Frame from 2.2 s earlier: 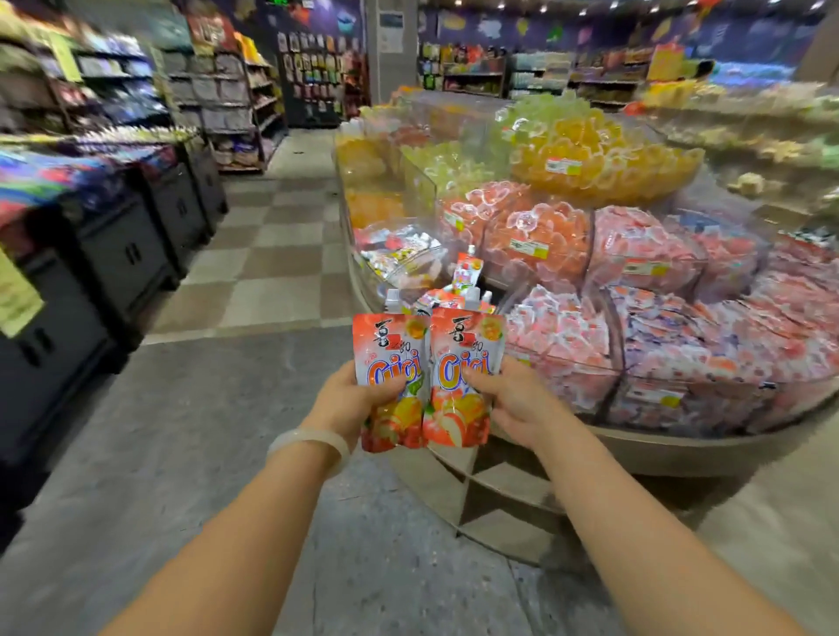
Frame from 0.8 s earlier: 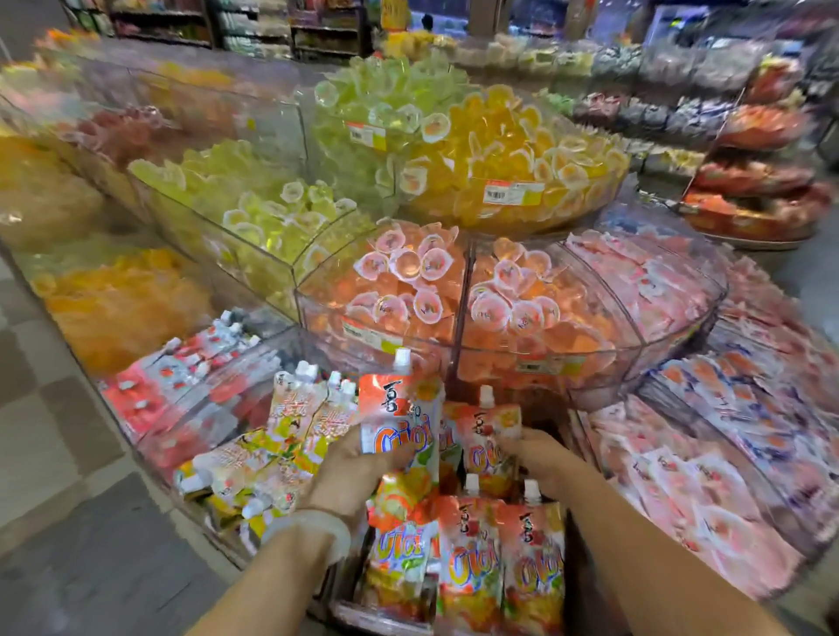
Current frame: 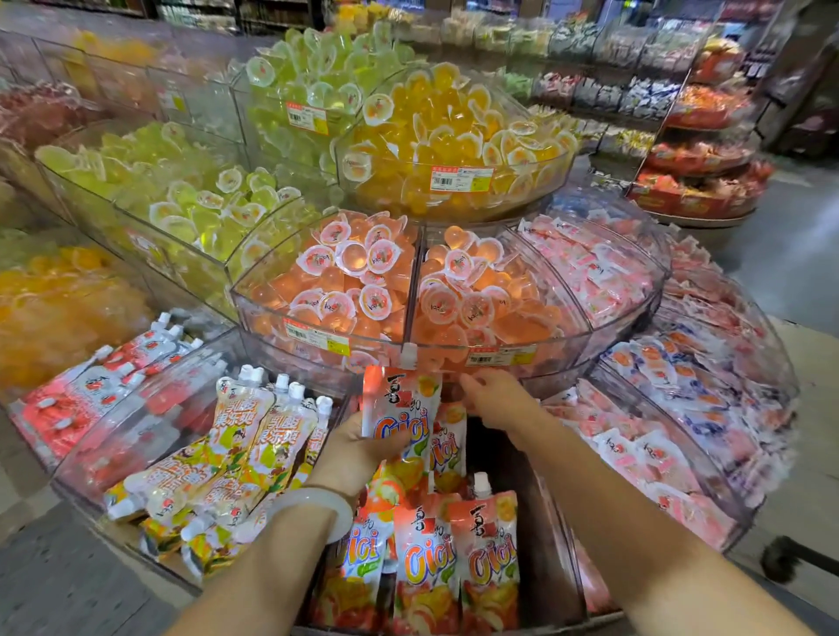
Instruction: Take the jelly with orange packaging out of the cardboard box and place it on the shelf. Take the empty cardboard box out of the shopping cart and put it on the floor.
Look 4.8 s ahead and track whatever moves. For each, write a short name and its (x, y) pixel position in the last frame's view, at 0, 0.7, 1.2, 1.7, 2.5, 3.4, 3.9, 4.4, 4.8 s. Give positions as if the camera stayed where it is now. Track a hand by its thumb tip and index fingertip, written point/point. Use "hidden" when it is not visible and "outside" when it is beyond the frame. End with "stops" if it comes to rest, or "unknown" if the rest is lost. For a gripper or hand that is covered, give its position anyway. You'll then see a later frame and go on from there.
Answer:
orange jelly pouch: (400, 430) (484, 396) (480, 437) (475, 444) (470, 439) (470, 439) (470, 439) (470, 439) hidden
left hand: (409, 435)/(405, 418) (468, 400)/(469, 402) (458, 431)/(453, 436) (409, 436)/(410, 442) (401, 489)/(394, 469) (429, 487)/(409, 400) (434, 526)/(388, 423) outside outside
right hand: (458, 371)/(455, 391) (512, 347)/(511, 353) (500, 395)/(495, 391) (495, 408)/(488, 398) (459, 473)/(463, 444) (452, 505)/(478, 472) (462, 608)/(489, 491) outside unknown

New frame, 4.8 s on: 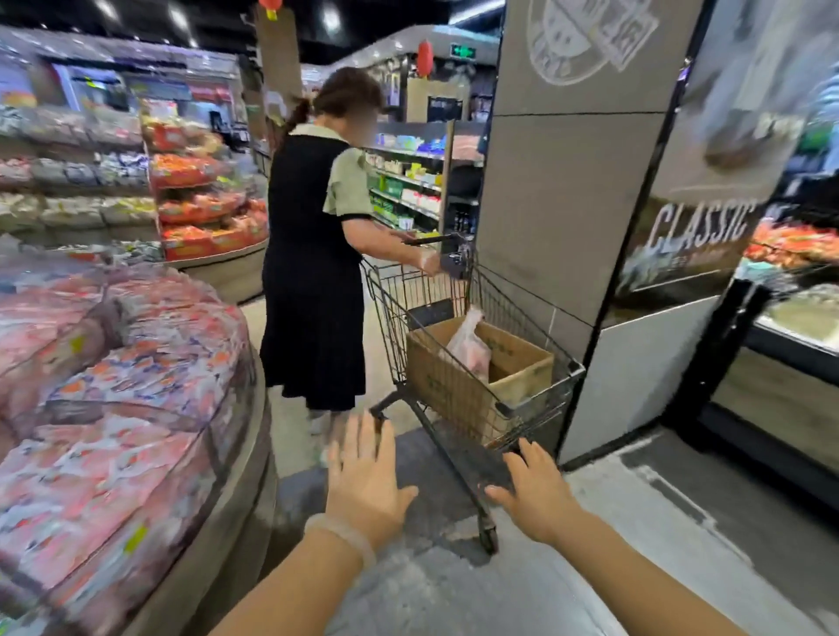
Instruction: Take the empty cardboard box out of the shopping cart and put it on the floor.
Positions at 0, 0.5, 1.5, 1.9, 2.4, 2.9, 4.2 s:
open cardboard box: (478, 375) (478, 375) (478, 375) (478, 375) (478, 375) (445, 350) (495, 272)
left hand: (415, 471)/(385, 407) (440, 360)/(421, 319) (448, 293)/(432, 273) (447, 302)/(431, 285) (445, 315)/(424, 305) (435, 340)/(407, 332) (436, 273)/(417, 260)
right hand: (484, 477)/(503, 445) (475, 372)/(489, 359) (459, 293)/(459, 285) (466, 303)/(469, 297) (466, 311)/(468, 306) (469, 324)/(467, 314) (499, 255)/(489, 231)

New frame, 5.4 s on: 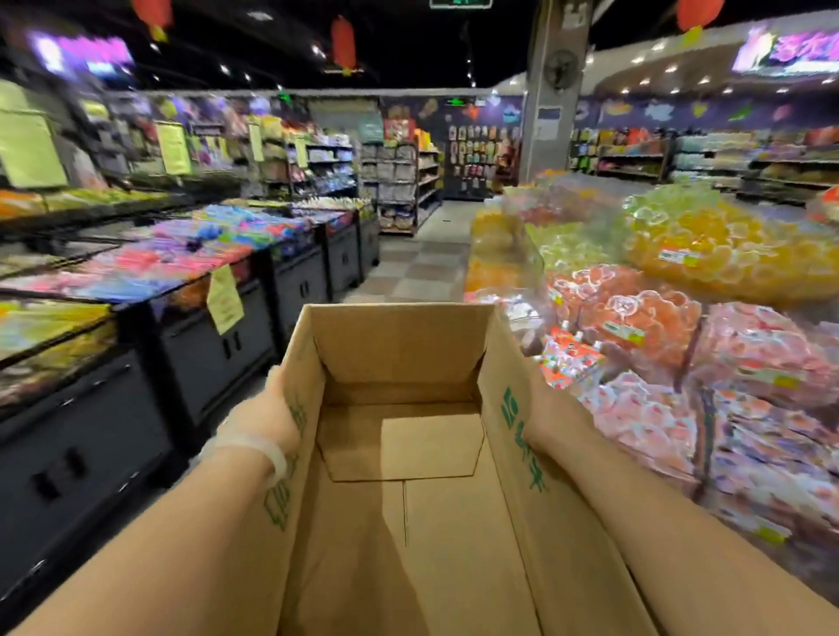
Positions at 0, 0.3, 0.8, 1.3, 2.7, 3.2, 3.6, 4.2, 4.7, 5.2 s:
open cardboard box: (419, 479) (350, 441) (322, 342) (350, 289) (398, 220) (408, 209) (420, 204) (433, 200) (451, 201) (469, 204)
left hand: (293, 402)/(280, 373) (232, 403)/(215, 360) (251, 312)/(242, 284) (303, 263)/(297, 254) (378, 207)/(375, 200) (390, 199)/(391, 190) (403, 196)/(404, 189) (421, 194)/(423, 188) (444, 195)/(446, 191) (464, 201)/(468, 196)
right hand: (526, 408)/(533, 357) (427, 371)/(430, 331) (375, 307)/(383, 279) (391, 269)/(395, 248) (422, 212)/(424, 202) (428, 204)/(432, 195) (436, 198)/(439, 193) (447, 196)/(452, 192) (466, 199)/(470, 199) (481, 203)/(487, 199)

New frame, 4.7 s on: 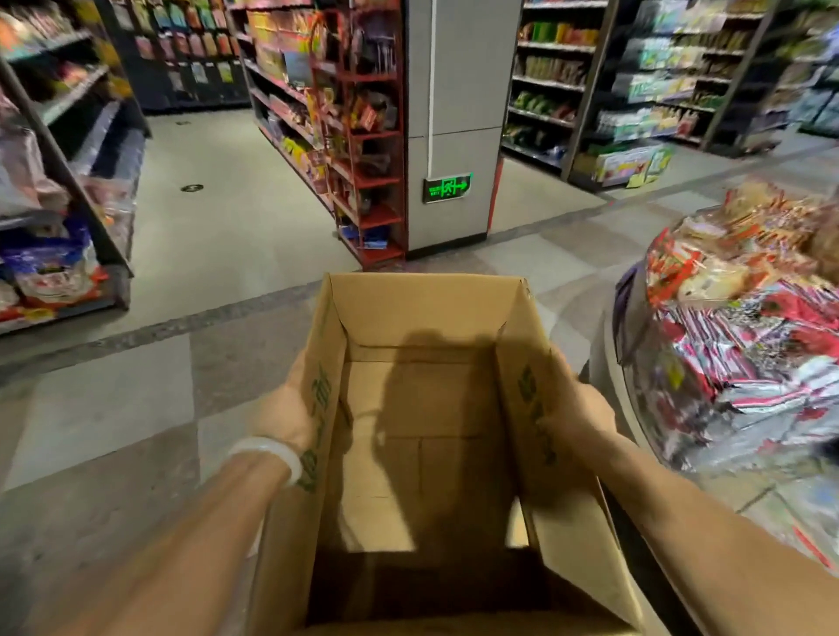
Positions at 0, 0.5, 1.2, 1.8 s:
open cardboard box: (426, 452) (432, 310) (477, 327) (487, 384)
left hand: (314, 393)/(305, 336) (371, 274)/(378, 238) (444, 302)/(452, 282) (462, 360)/(470, 340)
right hand: (543, 393)/(553, 367) (508, 297)/(527, 267) (528, 341)/(552, 320) (528, 408)/(549, 393)

